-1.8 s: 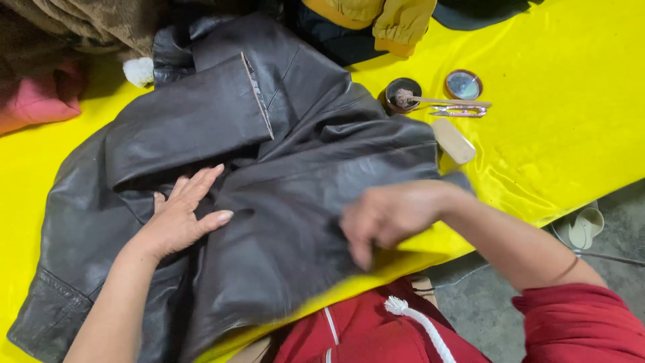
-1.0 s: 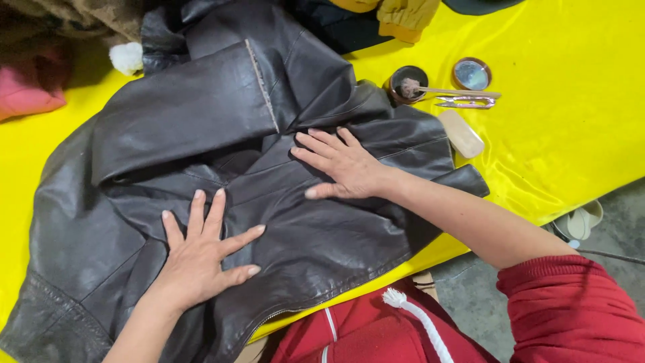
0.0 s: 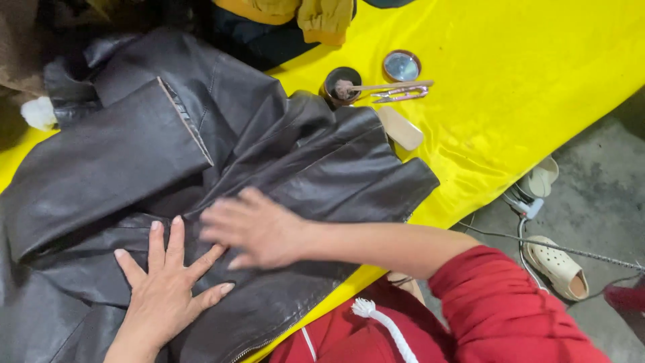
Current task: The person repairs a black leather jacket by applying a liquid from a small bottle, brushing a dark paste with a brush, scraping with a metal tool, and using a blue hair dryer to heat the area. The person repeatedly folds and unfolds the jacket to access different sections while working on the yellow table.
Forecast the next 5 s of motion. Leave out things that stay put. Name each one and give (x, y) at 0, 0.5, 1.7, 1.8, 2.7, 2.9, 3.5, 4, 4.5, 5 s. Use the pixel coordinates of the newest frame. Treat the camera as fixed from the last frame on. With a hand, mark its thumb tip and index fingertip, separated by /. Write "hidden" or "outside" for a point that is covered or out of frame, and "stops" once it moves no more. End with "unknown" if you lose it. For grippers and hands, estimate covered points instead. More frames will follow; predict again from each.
black leather jacket: (186, 217) (175, 225) stops
wooden stick applicator: (385, 87) (385, 87) (284, 208) (270, 213) (248, 228) (214, 251) (259, 224) (238, 239) (232, 242) (244, 224)
left hand: (230, 286)/(221, 246) (227, 287)/(223, 241) (202, 280)/(158, 223) (203, 281)/(160, 224) (200, 289)/(146, 220) (203, 291)/(146, 222) (202, 290)/(148, 221) (201, 292)/(145, 219) (203, 285)/(147, 219) (205, 284)/(146, 219)
right hand: (230, 270)/(205, 234) (262, 261)/(239, 218) (255, 224)/(227, 230) (240, 227)/(214, 228) (209, 239)/(191, 242) (171, 259)/(154, 269) (226, 227)/(211, 230) (206, 255)/(191, 259) (200, 265)/(185, 265) (210, 232)/(190, 239)

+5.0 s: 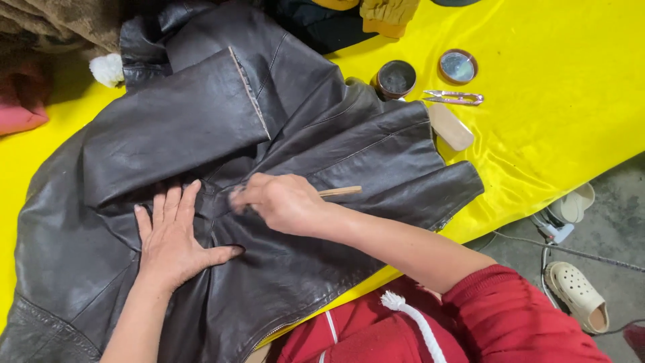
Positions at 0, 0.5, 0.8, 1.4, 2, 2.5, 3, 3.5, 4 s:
wooden stick applicator: (297, 196) (341, 190) (452, 81) (533, 59) (533, 59) (498, 65) (347, 144) (255, 220) (297, 214)
left hand: (240, 252)/(193, 183) (238, 252)/(194, 182) (243, 263)/(250, 221) (246, 258)/(250, 219) (245, 255)/(250, 221) (243, 261)/(253, 225) (238, 265)/(262, 237) (234, 275)/(255, 246) (237, 275)/(257, 247)
right hand: (254, 202)/(234, 207) (296, 211)/(273, 212) (374, 86)/(359, 82) (389, 103)/(390, 50) (423, 77)/(424, 36) (432, 56)/(420, 58) (330, 139)/(315, 146) (225, 216)/(210, 223) (265, 221)/(255, 213)

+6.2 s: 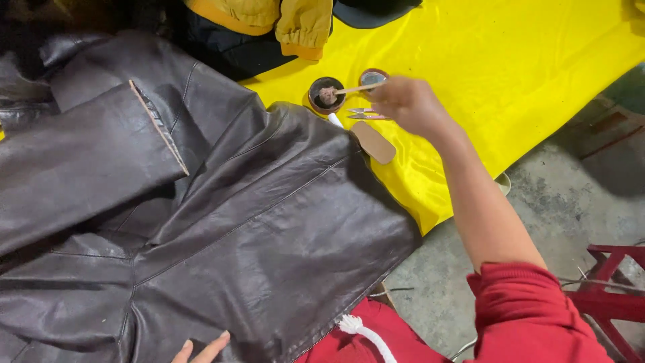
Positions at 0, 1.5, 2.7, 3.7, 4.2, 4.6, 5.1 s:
wooden shoe brush: (373, 142) (390, 127) (370, 147) (370, 147) (370, 147) (370, 147) (371, 134)
small white bottle: (335, 120) (333, 128) (198, 238) (139, 231) (337, 98) (333, 127) (333, 127)
right hand: (372, 104)/(370, 99) (335, 137)/(345, 128) (198, 237)/(171, 215) (142, 252)/(117, 235) (325, 107)/(326, 92) (352, 105)/(359, 91) (380, 134)/(386, 120)

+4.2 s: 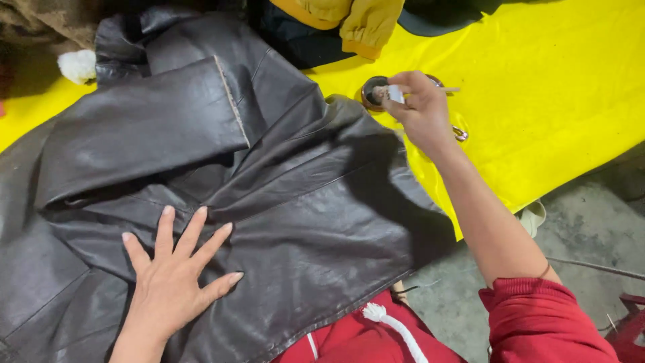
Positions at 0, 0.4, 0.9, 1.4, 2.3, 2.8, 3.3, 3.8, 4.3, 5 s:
wooden shoe brush: (434, 135) (434, 135) (430, 128) (263, 227) (275, 204) (225, 202) (323, 171) (270, 215) (265, 225) (376, 149)
small white bottle: (395, 95) (384, 121) stops
left hand: (237, 280)/(228, 228) (227, 273)/(207, 230) (222, 272)/(190, 225) (225, 271)/(181, 214) (225, 273)/(173, 214) (225, 278)/(152, 216) (242, 279)/(228, 236) (238, 275)/(230, 237) (236, 268)/(208, 215) (234, 265)/(204, 219)
right hand: (381, 102)/(385, 88) (403, 105)/(412, 93) (425, 138)/(433, 124) (273, 239)/(256, 219) (285, 218)/(265, 200) (233, 218)/(216, 206) (318, 186)/(317, 164) (277, 228)/(270, 213) (266, 230)/(256, 219) (370, 164)/(373, 149)

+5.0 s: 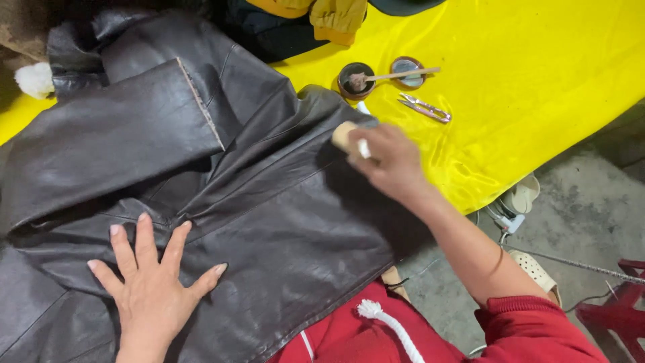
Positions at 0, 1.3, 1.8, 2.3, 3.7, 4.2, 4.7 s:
metal thread snips: (424, 108) (423, 116) (340, 163) (199, 243) (211, 200) (226, 201) (224, 230)
wooden shoe brush: (355, 141) (406, 141) stops
left hand: (220, 272)/(184, 228) (206, 258)/(134, 249) (200, 263)/(169, 265) (186, 260)/(170, 266) (177, 267)/(155, 266) (178, 262)/(163, 242) (186, 259)/(176, 231)
right hand: (352, 156)/(353, 141) (412, 116)/(418, 111) (306, 173)/(286, 153) (203, 247)/(182, 235) (183, 221)/(184, 218) (214, 220)/(202, 199) (224, 241)/(211, 225)

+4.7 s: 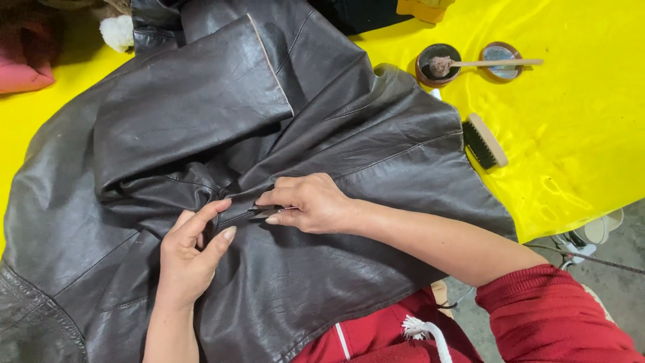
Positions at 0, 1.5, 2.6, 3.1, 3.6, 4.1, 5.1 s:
black leather jacket: (227, 187) (224, 186) (219, 184) (230, 180) (240, 180) (252, 175) (266, 187)
metal thread snips: (274, 210) (303, 200) (250, 209) (305, 148) (328, 156) (355, 154) (400, 152)
left hand: (232, 231)/(226, 202) (223, 230)/(213, 200) (226, 230)/(213, 196) (223, 231)/(215, 197) (263, 222)/(247, 190) (237, 187)/(246, 189) (327, 259)/(304, 198)
right hand: (271, 220)/(259, 201) (296, 212)/(282, 192) (235, 199)/(228, 211) (282, 156)/(275, 155) (318, 156)/(310, 150) (302, 177)/(298, 162) (387, 135)/(364, 137)

